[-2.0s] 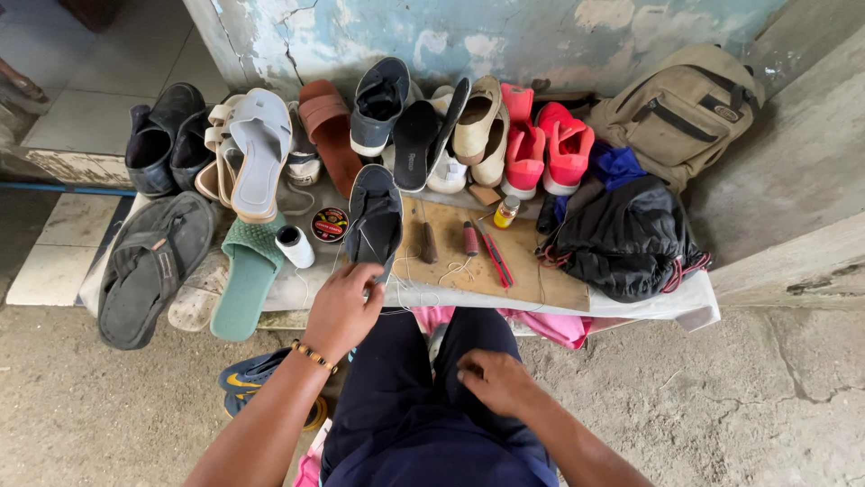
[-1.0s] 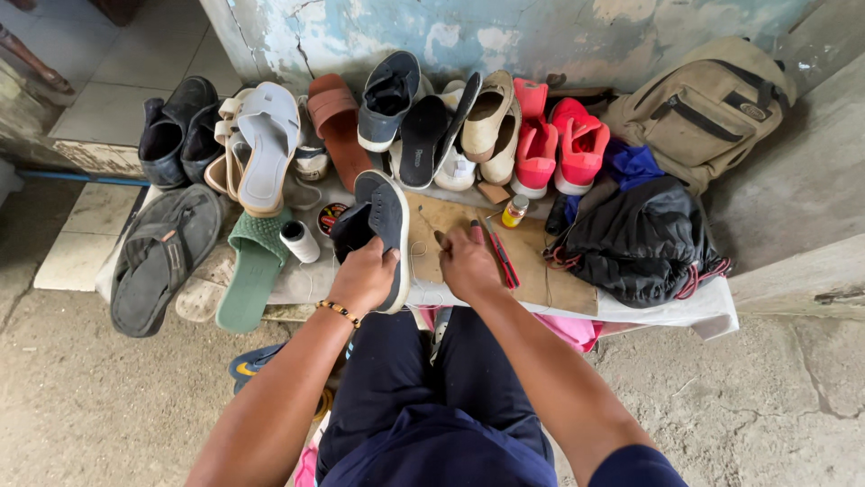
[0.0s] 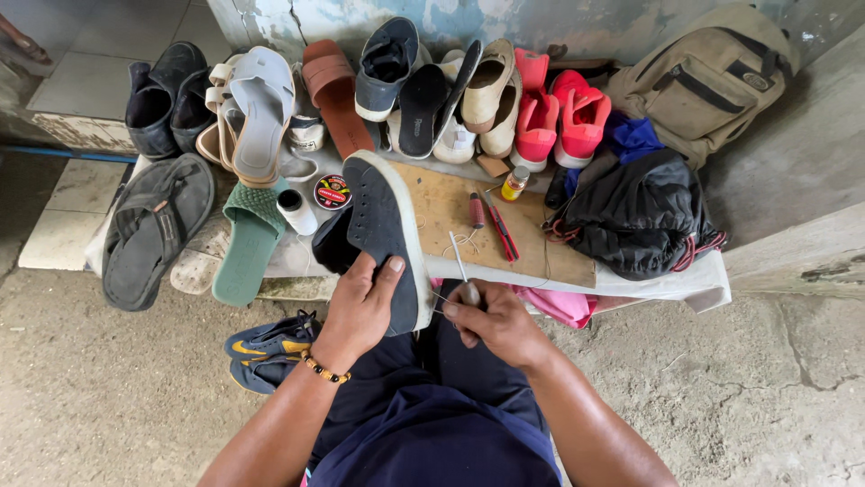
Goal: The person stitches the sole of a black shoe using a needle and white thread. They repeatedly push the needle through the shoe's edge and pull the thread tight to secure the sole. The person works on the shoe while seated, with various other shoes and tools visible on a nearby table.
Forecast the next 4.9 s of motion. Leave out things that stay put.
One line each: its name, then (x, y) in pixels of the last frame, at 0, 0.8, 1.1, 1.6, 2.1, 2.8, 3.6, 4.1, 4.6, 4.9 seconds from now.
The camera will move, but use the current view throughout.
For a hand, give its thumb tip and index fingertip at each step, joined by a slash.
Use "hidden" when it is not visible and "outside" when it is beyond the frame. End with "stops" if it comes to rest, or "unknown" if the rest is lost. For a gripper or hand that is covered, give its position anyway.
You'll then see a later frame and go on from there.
black sneaker with white sole: (381, 239) (430, 363) (435, 367) (437, 354) stops
stitching awl with brown handle: (468, 287) (546, 281) (572, 253) (515, 339) (488, 375) (501, 375) (505, 385) (496, 377) (492, 374) (490, 372)
white thread: (441, 299) (485, 330) (481, 318) (365, 347) stops
left hand: (396, 256)/(394, 249) (433, 358)/(445, 344) (453, 406)/(462, 372) (454, 394)/(461, 366) (441, 389)/(431, 401) (440, 411)/(450, 397) stops
right hand: (448, 307)/(450, 310) (521, 298)/(521, 291) (540, 260)/(540, 260) (505, 356)/(499, 350) (486, 395)/(472, 384) (506, 405)/(487, 378) (512, 419)/(488, 387) (511, 408)/(487, 385) stops

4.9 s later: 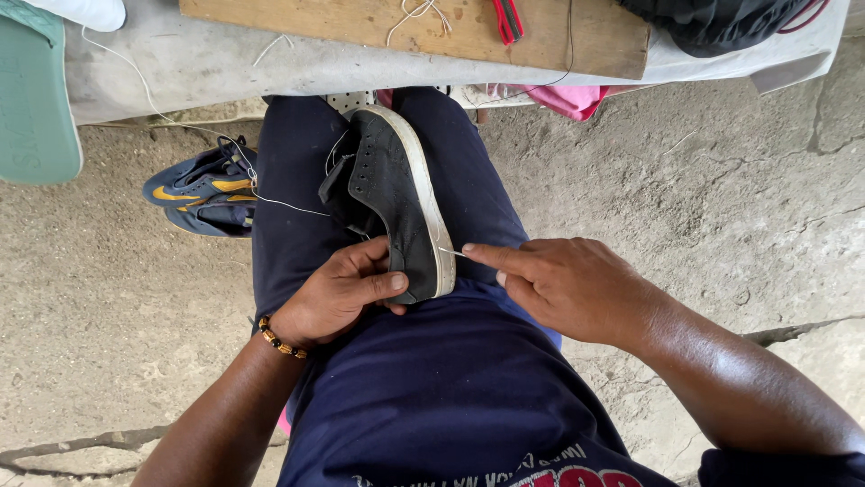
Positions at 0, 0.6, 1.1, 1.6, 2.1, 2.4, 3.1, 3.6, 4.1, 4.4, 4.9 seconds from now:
black sneaker with white sole: (396, 204) (397, 206) (401, 206) (401, 205) (406, 215) (409, 215) (411, 215) (403, 218) stops
stitching awl with brown handle: (470, 257) (467, 258) (455, 258) (459, 251) (462, 244) (463, 247) (470, 249) (476, 243) (471, 244) (467, 244) (487, 247)
white thread: (291, 206) (291, 206) (291, 206) (291, 206) (300, 221) (307, 220) (321, 218) (371, 238) (374, 239) (452, 245) (460, 251)
left hand: (404, 282)/(419, 257) (409, 286)/(425, 261) (409, 287)/(423, 264) (410, 286)/(423, 263) (377, 269)/(379, 257) (367, 262)/(388, 261) (409, 252)/(413, 260) (352, 240)/(334, 265) (372, 259)/(362, 246) (412, 272)/(392, 267) (418, 272)/(396, 268)
right hand: (505, 275)/(465, 249) (514, 267)/(467, 255) (499, 262)/(454, 256) (478, 260)/(437, 255) (499, 250)/(473, 241) (474, 250)/(460, 239) (448, 296)/(475, 267) (440, 278)/(475, 265) (478, 242)/(466, 237) (470, 248)/(458, 245) (499, 248)/(486, 245)

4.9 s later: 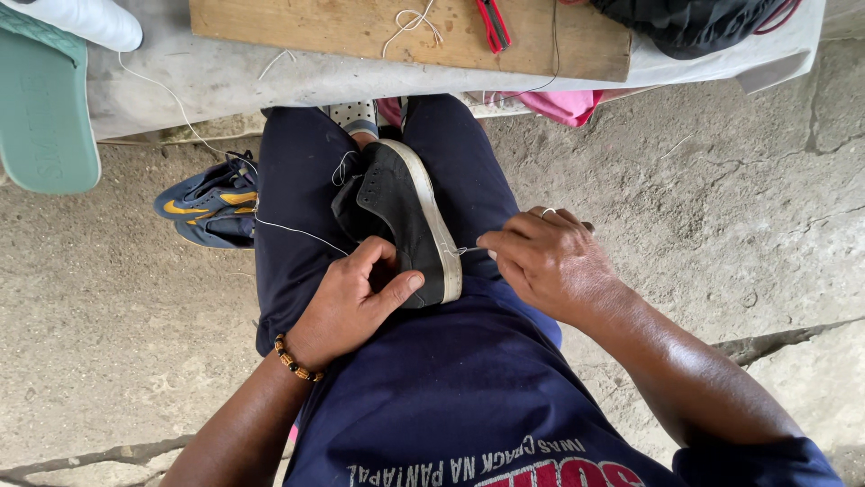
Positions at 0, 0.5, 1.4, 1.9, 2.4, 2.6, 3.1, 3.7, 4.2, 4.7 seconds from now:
stitching awl with brown handle: (484, 248) (549, 285) (474, 235) (463, 243) (475, 233) (508, 232) (482, 270) (480, 267) (473, 266) (460, 273)
white thread: (458, 252) (484, 238) (458, 231) (388, 261) (367, 244) (456, 188) stops
left hand: (418, 273)/(397, 270) (420, 274)/(399, 268) (423, 277)/(401, 258) (383, 265)/(344, 278) (364, 267)/(347, 259) (406, 292)/(408, 273) (405, 293)/(416, 276) (407, 295)/(421, 272) (415, 298)/(430, 275) (424, 300)/(440, 280)
right hand: (495, 248)/(483, 245) (535, 253)/(510, 262) (455, 270)/(447, 203) (432, 283)/(470, 269) (450, 280)/(469, 250) (486, 236)/(478, 216) (503, 283)/(470, 255) (509, 278)/(474, 255) (519, 277)/(475, 259) (507, 278)/(464, 269)

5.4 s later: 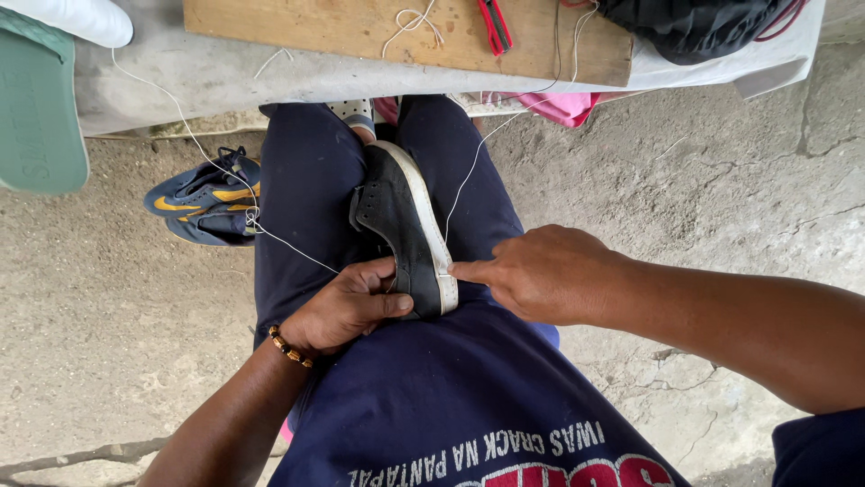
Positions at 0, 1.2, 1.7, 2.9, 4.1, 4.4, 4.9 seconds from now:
stitching awl with brown handle: (450, 276) (472, 261) hidden (471, 252) (469, 252) (466, 253) (515, 236)
white thread: (459, 191) (325, 246) (330, 242) (372, 247) (457, 259) (382, 262) (466, 252)
left hand: (420, 303)/(433, 280) (412, 267)/(434, 257) (414, 263)/(414, 271) (346, 256)/(338, 242) (394, 276)/(388, 268) (362, 261)/(328, 283) (390, 292)/(384, 263)
right hand: (497, 276)/(454, 269) (475, 270)/(475, 256) (453, 293)/(477, 284) (492, 250)/(475, 248) (441, 287)/(473, 271) (440, 286)/(475, 277) (484, 242)/(485, 226)

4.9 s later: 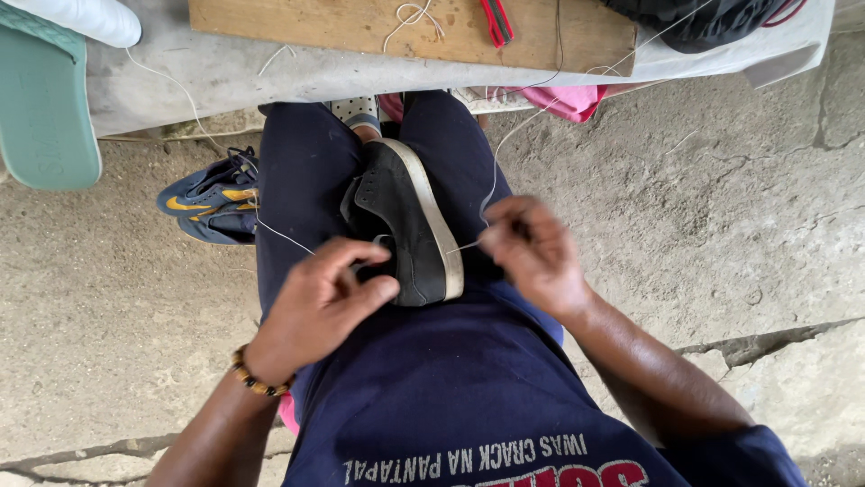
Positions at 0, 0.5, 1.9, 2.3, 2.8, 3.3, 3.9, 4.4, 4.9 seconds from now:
stitching awl with brown handle: (518, 230) (498, 266) (467, 268) (457, 269) hidden hidden (478, 254) (535, 278) (468, 251)
white thread: (468, 246) (474, 201) (474, 201) (474, 201) (474, 201) (385, 248) (324, 233) (490, 247) (373, 244)
left hand: (392, 285)/(386, 257) (422, 285)/(433, 270) (421, 297)/(439, 274) (420, 299)/(434, 279) (418, 300)/(437, 271) (348, 250)/(361, 247) (422, 263)/(437, 257) (414, 261)/(409, 273) (337, 242)/(319, 261)
right hand: (486, 237)/(487, 221) (521, 281)/(492, 249) (512, 272)/(475, 266) (504, 272)/(462, 264) (484, 274)/(450, 265) (490, 261)/(481, 252) (469, 264)/(497, 257) (522, 248)/(527, 273) (452, 275)/(477, 275)

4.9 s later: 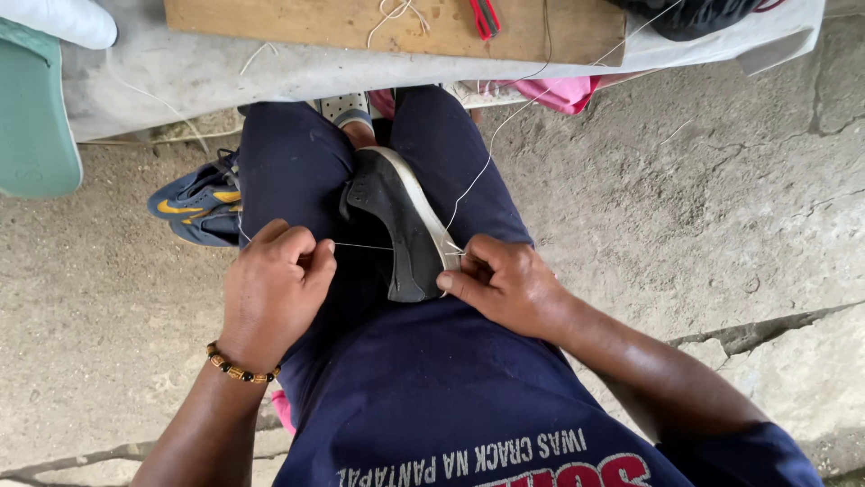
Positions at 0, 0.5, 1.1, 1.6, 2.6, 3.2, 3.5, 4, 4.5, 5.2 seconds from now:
stitching awl with brown handle: (459, 250) (460, 247) (485, 248) (709, 221) (480, 245) (535, 298) (473, 249) (471, 249) (511, 231) (491, 267)
white thread: (362, 246) (361, 240) (468, 241) (530, 201) (471, 227) (480, 254) (466, 246) (371, 257) (364, 234) (476, 210)
left hand: (326, 245)/(308, 264) (333, 249)/(329, 229) (382, 267)/(389, 245) (384, 274)/(389, 255) (403, 271)/(410, 264) (417, 287)/(419, 263) (417, 292)/(398, 266) (339, 251)/(305, 283) (351, 276)/(336, 248) (415, 286)/(429, 270)
right hand: (443, 275)/(469, 274) (485, 237)/(468, 239) (508, 252)/(485, 259) (791, 152)/(807, 109) (452, 261)/(464, 267) (537, 246)/(538, 280) (429, 280)/(477, 260) (428, 279)/(473, 264) (472, 257)/(484, 227) (516, 278)/(484, 251)

